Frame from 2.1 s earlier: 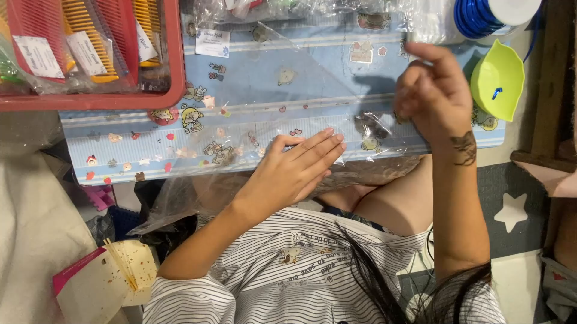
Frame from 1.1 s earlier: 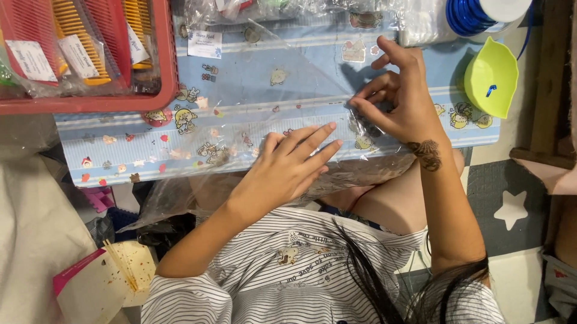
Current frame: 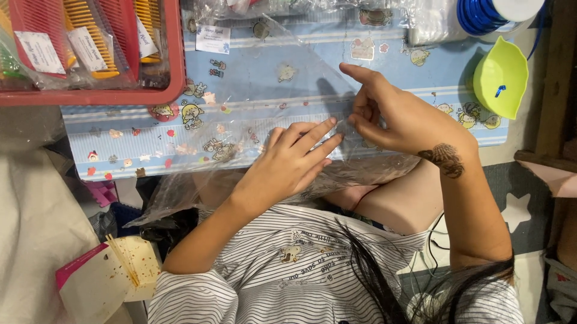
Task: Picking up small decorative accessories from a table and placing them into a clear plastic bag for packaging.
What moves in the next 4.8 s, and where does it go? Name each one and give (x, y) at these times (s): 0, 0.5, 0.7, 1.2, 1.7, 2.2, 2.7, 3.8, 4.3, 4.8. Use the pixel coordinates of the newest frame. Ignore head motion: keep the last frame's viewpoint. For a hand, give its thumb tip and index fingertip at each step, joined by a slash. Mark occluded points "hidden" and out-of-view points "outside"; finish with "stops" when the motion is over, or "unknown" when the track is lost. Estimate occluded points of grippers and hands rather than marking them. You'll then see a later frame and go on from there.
right hand: (355, 123)/(343, 68) (353, 126)/(340, 71) (359, 127)/(346, 66) (355, 125)/(345, 70) (356, 135)/(346, 85) (355, 143)/(344, 94) (356, 140)/(338, 102) (357, 126)/(349, 60) (357, 124)/(349, 61) (352, 124)/(346, 60)

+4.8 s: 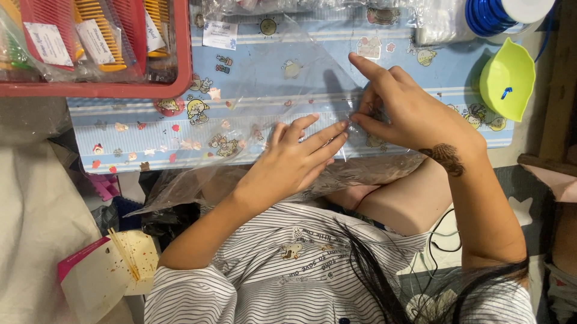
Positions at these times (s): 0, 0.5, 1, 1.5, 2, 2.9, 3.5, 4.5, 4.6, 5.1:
large clear plastic bag: (288, 121) (289, 120) (289, 120) (290, 118) (290, 122) (293, 152) (302, 154) (281, 136) stops
left hand: (329, 163)/(345, 133) (328, 163)/(346, 134) (327, 163)/(348, 133) (325, 165)/(345, 134) (326, 163)/(346, 136) (330, 160)/(339, 148) (348, 148)/(362, 125) (320, 137)/(332, 127) stops
right hand: (357, 122)/(352, 58) (362, 123)/(357, 58) (361, 122)/(353, 50) (385, 83)/(378, 30) (356, 163)/(355, 106) (379, 137)/(376, 103) (382, 138)/(379, 107) (359, 146)/(353, 141) (352, 151)/(345, 141) (369, 179)/(335, 152)

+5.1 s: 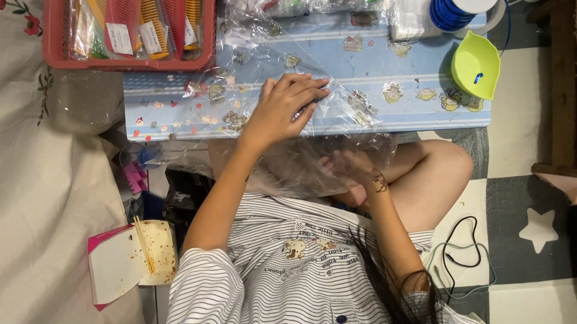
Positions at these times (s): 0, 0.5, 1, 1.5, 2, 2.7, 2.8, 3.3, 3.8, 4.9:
large clear plastic bag: (287, 120) (288, 121) (288, 121) (287, 120) (287, 120) (288, 119) (288, 120) (287, 121) (281, 122) (272, 123)
left hand: (315, 106)/(324, 100) (316, 108)/(324, 101) (314, 107)/(322, 100) (313, 107)/(322, 100) (313, 106)/(323, 100) (313, 107)/(324, 96) (312, 107)/(324, 95) (292, 103)/(299, 98) (311, 149)/(315, 123) (302, 136)/(304, 103)
right hand: (370, 171)/(338, 147) (343, 154)/(325, 149) (328, 162)/(325, 161) (343, 169)/(348, 148) (352, 161)/(356, 154) (413, 144)/(407, 144) (417, 149)/(405, 137) (404, 149)/(404, 143) (391, 160)/(389, 153) (327, 159)/(338, 139)

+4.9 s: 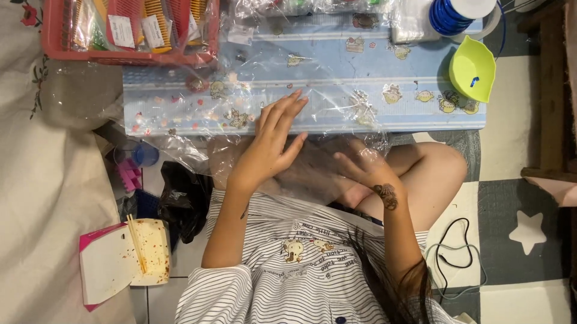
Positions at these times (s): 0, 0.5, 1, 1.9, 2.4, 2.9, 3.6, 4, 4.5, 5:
large clear plastic bag: (275, 121) (272, 120) (274, 121) (273, 117) (288, 110) (276, 112) (272, 113) (302, 124) (309, 127) (305, 119)
left hand: (306, 135)/(309, 101) (306, 135)/(310, 105) (310, 138)/(315, 105) (319, 150)/(319, 107) (334, 155)/(332, 104) (331, 203)/(314, 134) (316, 191)/(310, 140) (299, 143)/(304, 114) (314, 132)/(314, 111) (310, 128)/(321, 98)
right hand: (328, 158)/(339, 140) (334, 151)/(337, 152) (338, 155)/(341, 150) (352, 191)/(341, 189) (345, 203)/(341, 199) (358, 205)/(353, 206) (358, 204)/(358, 196) (405, 155)/(404, 148) (440, 145)/(459, 129) (352, 99)/(347, 79)

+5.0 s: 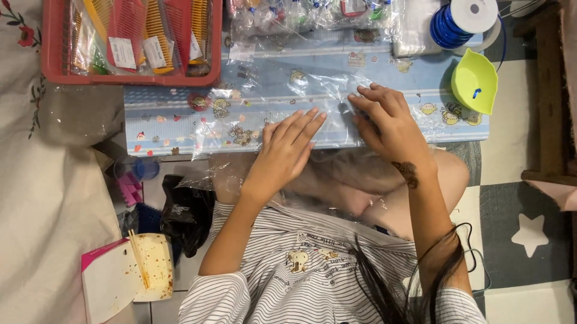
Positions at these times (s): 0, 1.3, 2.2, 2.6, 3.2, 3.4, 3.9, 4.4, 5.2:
left hand: (313, 145)/(324, 116) (328, 141)/(326, 137) (325, 138)/(330, 130) (325, 140)/(330, 133) (321, 146)/(324, 139) (323, 143)/(322, 132) (323, 133)/(323, 132) stops
right hand: (354, 116)/(350, 96) (349, 117)/(342, 107) (340, 112)/(339, 106) (342, 109)/(336, 105) (340, 109)/(341, 106) (344, 110)/(346, 96) (344, 109)/(345, 105) (347, 107)/(343, 99) (343, 107)/(340, 88)

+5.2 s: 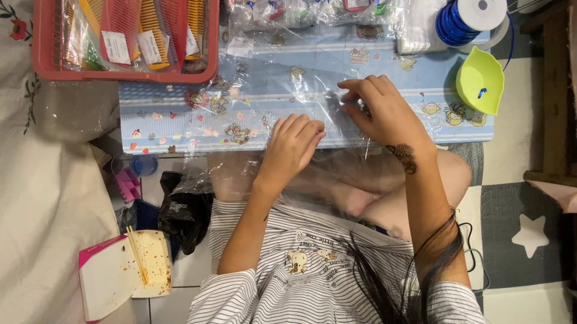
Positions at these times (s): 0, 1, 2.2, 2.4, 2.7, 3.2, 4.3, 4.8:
large clear plastic bag: (309, 133) (308, 134) (308, 141) stops
left hand: (324, 134)/(324, 132) (324, 132)/(323, 131) (314, 148)/(312, 147) (322, 133)/(322, 124) (325, 136)/(333, 102) (322, 134)/(336, 110) stops
right hand: (344, 107)/(341, 87) (335, 107)/(332, 82) (331, 109)/(339, 102) (332, 110)/(343, 104) (341, 107)/(347, 101) outside outside outside

